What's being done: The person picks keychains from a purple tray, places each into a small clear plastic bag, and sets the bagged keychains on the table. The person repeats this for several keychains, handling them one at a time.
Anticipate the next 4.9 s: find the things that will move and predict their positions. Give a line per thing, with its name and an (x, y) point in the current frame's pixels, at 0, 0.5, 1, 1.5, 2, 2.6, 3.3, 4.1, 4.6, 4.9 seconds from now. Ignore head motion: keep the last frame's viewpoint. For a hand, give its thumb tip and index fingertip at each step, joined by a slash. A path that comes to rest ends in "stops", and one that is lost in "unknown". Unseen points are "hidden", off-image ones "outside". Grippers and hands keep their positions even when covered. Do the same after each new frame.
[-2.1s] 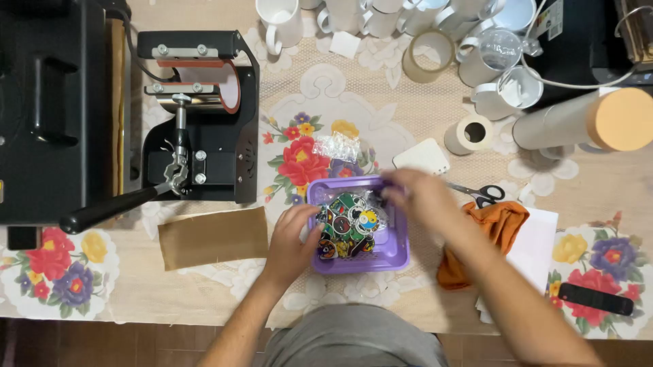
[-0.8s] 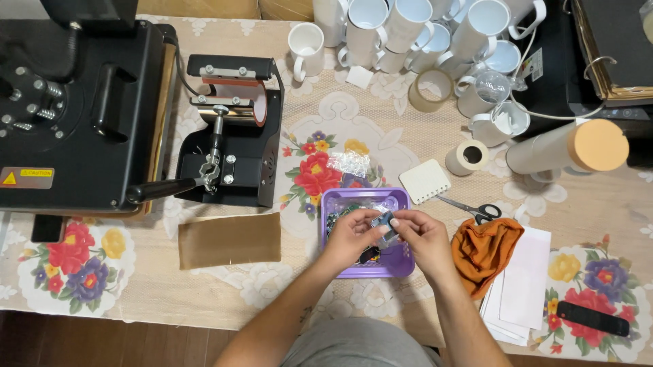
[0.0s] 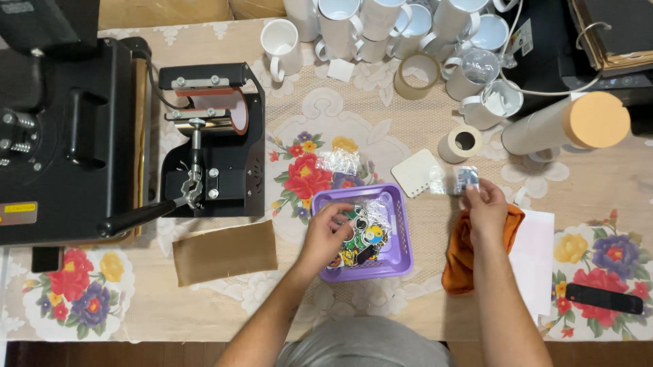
small bagged blue square item: (465, 180) (478, 177) stops
round skull-face keychain: hidden hidden hidden hidden hidden hidden hidden hidden (392, 246) (413, 235)
round dark red keychain: hidden hidden hidden hidden (372, 210) (387, 152) (388, 141) (393, 154) stops
round blue and yellow keychain: (373, 234) hidden hidden hidden (379, 228) (389, 165) (390, 152) (395, 167) stops
small clear plastic bag: hidden hidden hidden hidden hidden hidden (333, 172) (349, 217) (351, 240) (355, 263)
left hand: (352, 225)/(352, 210) (346, 249)/(353, 228) (348, 250)/(352, 240) (354, 241)/(355, 224) (382, 220)/(379, 202) (328, 186)/(325, 176) (331, 162)/(330, 161) (353, 220)/(344, 189) (345, 225)/(352, 216) (354, 238)/(362, 230)
right hand: (469, 185)/(480, 180) (363, 234)/(360, 212) (365, 232)/(365, 222) (382, 229)/(377, 220) (390, 205)/(390, 189) (394, 146)/(397, 136) (403, 145)/(411, 139) (358, 225)/(358, 219) (393, 246)/(395, 220) (420, 224)/(404, 207)

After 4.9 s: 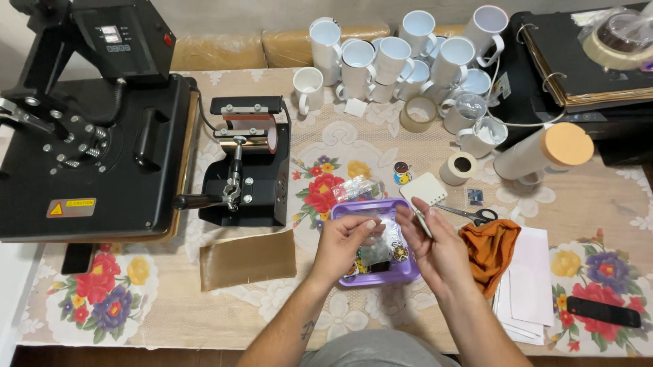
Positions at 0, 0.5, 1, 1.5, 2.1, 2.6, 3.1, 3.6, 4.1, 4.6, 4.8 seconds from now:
round skull-face keychain: (422, 224) (415, 223) (395, 229) (387, 232) (381, 241) (376, 247) (372, 245) (381, 227) (392, 204) (392, 230) (388, 229)
small clear plastic bag: (374, 245) (378, 242) (376, 245) (374, 248) (370, 249) (368, 250) (367, 248) (380, 222) (394, 192) (395, 215) (392, 216)
left hand: (375, 221)/(380, 218) (386, 231)/(387, 222) (389, 238)/(392, 228) (384, 234)/(388, 228) (382, 232)/(388, 222) (384, 236)/(380, 205) (380, 223)/(378, 204) (390, 217)/(388, 209) (372, 205)/(359, 153) (393, 201)/(395, 195) (393, 194)/(394, 191)
right hand: (428, 213)/(414, 202) (417, 226)/(421, 209) (390, 230)/(398, 211) (389, 243)/(391, 226) (387, 229)/(379, 227) (382, 229)/(388, 228) (382, 222)/(376, 214) (394, 216)/(389, 203) (415, 192)/(411, 193) (414, 195)/(419, 186) (408, 209)/(422, 177)

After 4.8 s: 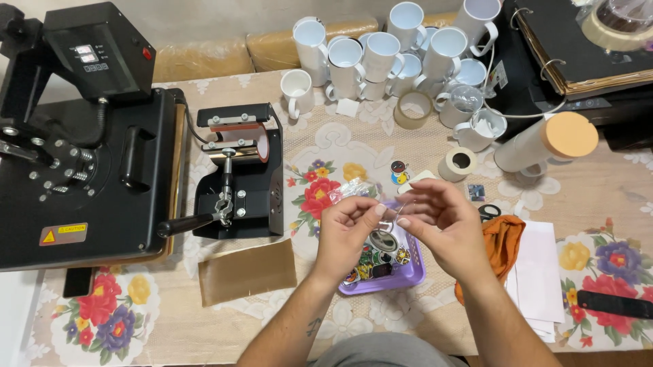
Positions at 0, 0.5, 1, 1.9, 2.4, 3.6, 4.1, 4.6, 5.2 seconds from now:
round skull-face keychain: (383, 241) (388, 233) (388, 233) (358, 159) stops
round dark red keychain: (398, 166) (398, 166) (398, 166) (398, 166) (398, 167) (381, 253) (393, 258) (405, 265) (395, 276)
small clear plastic bag: (385, 228) (388, 224) (388, 227) (359, 158) stops
small clear plastic bag: hidden hidden hidden hidden (347, 199) (382, 231) (384, 264) (390, 274) (386, 287)
left hand: (384, 206)/(386, 202) (379, 209)/(367, 194) (387, 237)/(389, 218) (352, 152)/(340, 150) (348, 195)/(346, 190) (369, 230)/(371, 224) (381, 260)/(383, 252) (386, 264)/(387, 262) (380, 271)/(385, 266)
right hand: (401, 220)/(414, 185) (408, 215)/(407, 217) (399, 232)/(395, 215) (414, 223)/(412, 213) (399, 173)/(405, 166) (397, 259)/(393, 238) (420, 262)/(410, 252) (440, 273)/(430, 263) (432, 284)/(413, 273)

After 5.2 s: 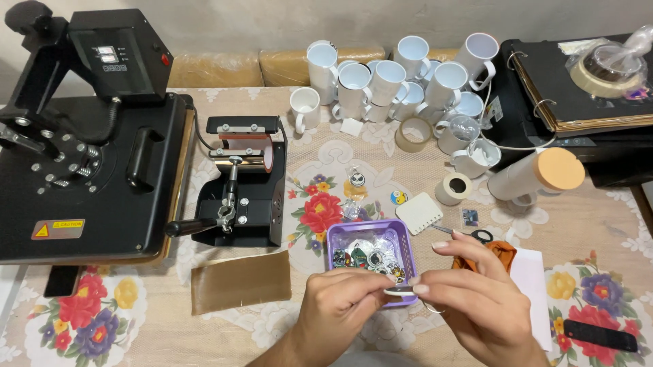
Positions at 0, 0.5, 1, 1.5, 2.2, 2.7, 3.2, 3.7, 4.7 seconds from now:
round dark red keychain: (401, 292) (394, 279) (386, 282) (392, 283) (383, 268) (394, 251) (380, 249) (340, 180) (340, 180)
round blue and yellow keychain: (399, 198) (399, 198) (399, 198) (399, 198) (399, 198) (399, 198) (399, 198) (399, 198) (393, 217)
small clear plastic bag: (388, 304) (386, 297) (380, 301) (384, 297) (380, 275) (392, 247) (385, 240) (338, 176) (338, 176)
small clear plastic bag: (352, 210) (352, 210) (352, 210) (352, 210) (352, 210) (352, 210) (352, 210) (352, 210) (371, 204)
left hand: (385, 287)/(390, 282) (399, 291)/(401, 280) (394, 284)/(398, 268) (397, 279)/(398, 260) (391, 275)/(389, 250) (391, 268)/(373, 212) (384, 235)/(372, 211) (332, 174)/(324, 165) (361, 200)/(358, 199)
right hand: (438, 301)/(420, 290) (413, 287)/(412, 273) (402, 272)/(395, 254) (405, 263)/(391, 262) (402, 264)/(400, 253) (414, 260)/(408, 247) (412, 230)/(424, 225) (414, 221)/(417, 214) (405, 213)/(409, 217)

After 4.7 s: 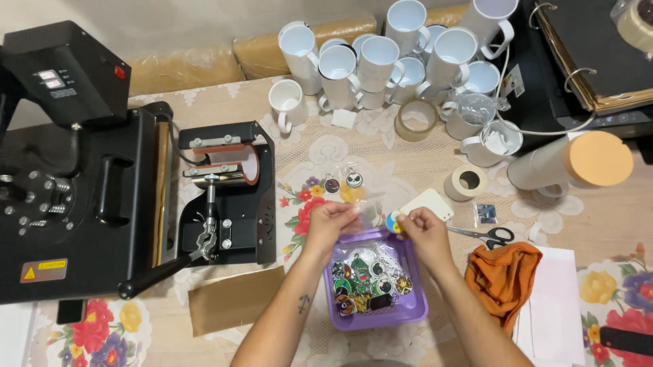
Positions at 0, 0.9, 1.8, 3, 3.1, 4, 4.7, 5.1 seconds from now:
round blue and yellow keychain: (395, 222) (397, 301) (389, 336) (366, 334) (367, 336) (358, 253) (325, 203) (325, 203)
small clear plastic bag: (366, 213) (377, 281) (382, 327) (375, 309) (375, 310) (358, 242) (318, 195) (318, 195)
left hand: (355, 210)/(352, 207) (372, 264)/(376, 262) (384, 328)/(386, 316) (354, 302)/(374, 295) (354, 300)/(379, 282) (360, 236)/(357, 223) (340, 224)/(343, 219) (342, 262)/(350, 246)
right hand: (407, 219)/(412, 224) (393, 288)/(389, 275) (416, 336)/(404, 316) (396, 319)/(400, 315) (392, 333)/(399, 330) (427, 215)/(414, 208) (387, 261)/(382, 240) (376, 253)/(378, 253)

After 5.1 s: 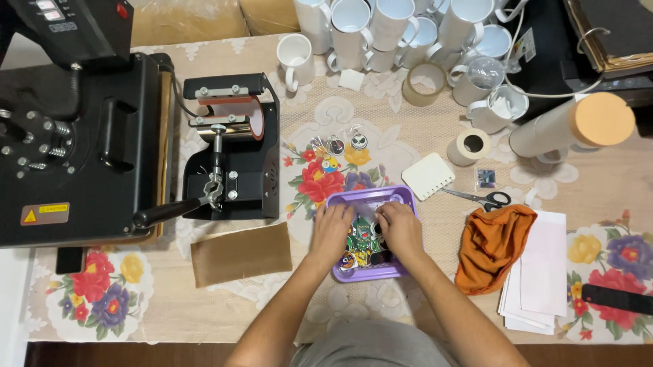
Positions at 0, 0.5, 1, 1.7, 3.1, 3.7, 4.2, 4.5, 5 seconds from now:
round black keychain with white rim: (386, 245) (386, 245) (386, 245) hidden hidden (387, 243) (398, 229) (415, 222) (409, 243)
small clear plastic bag: hidden (381, 221) (362, 213) (371, 205) (376, 211) (360, 214) (360, 235) (376, 231) (378, 249)
left hand: (343, 224)/(353, 208) (373, 228)/(375, 223) (350, 209)/(348, 201) (348, 201)/(342, 190) (370, 228)/(360, 213) (352, 226)/(349, 194) (357, 221)/(338, 182) (364, 221)/(371, 211) (379, 246)/(373, 239)
right hand: (377, 216)/(379, 216) (394, 217)/(389, 212) (412, 207)/(412, 199) (411, 218)/(410, 209) (388, 204)/(394, 193) (396, 241)/(389, 240) (398, 233)/(406, 232) (429, 225)/(450, 205) (426, 248)/(439, 227)

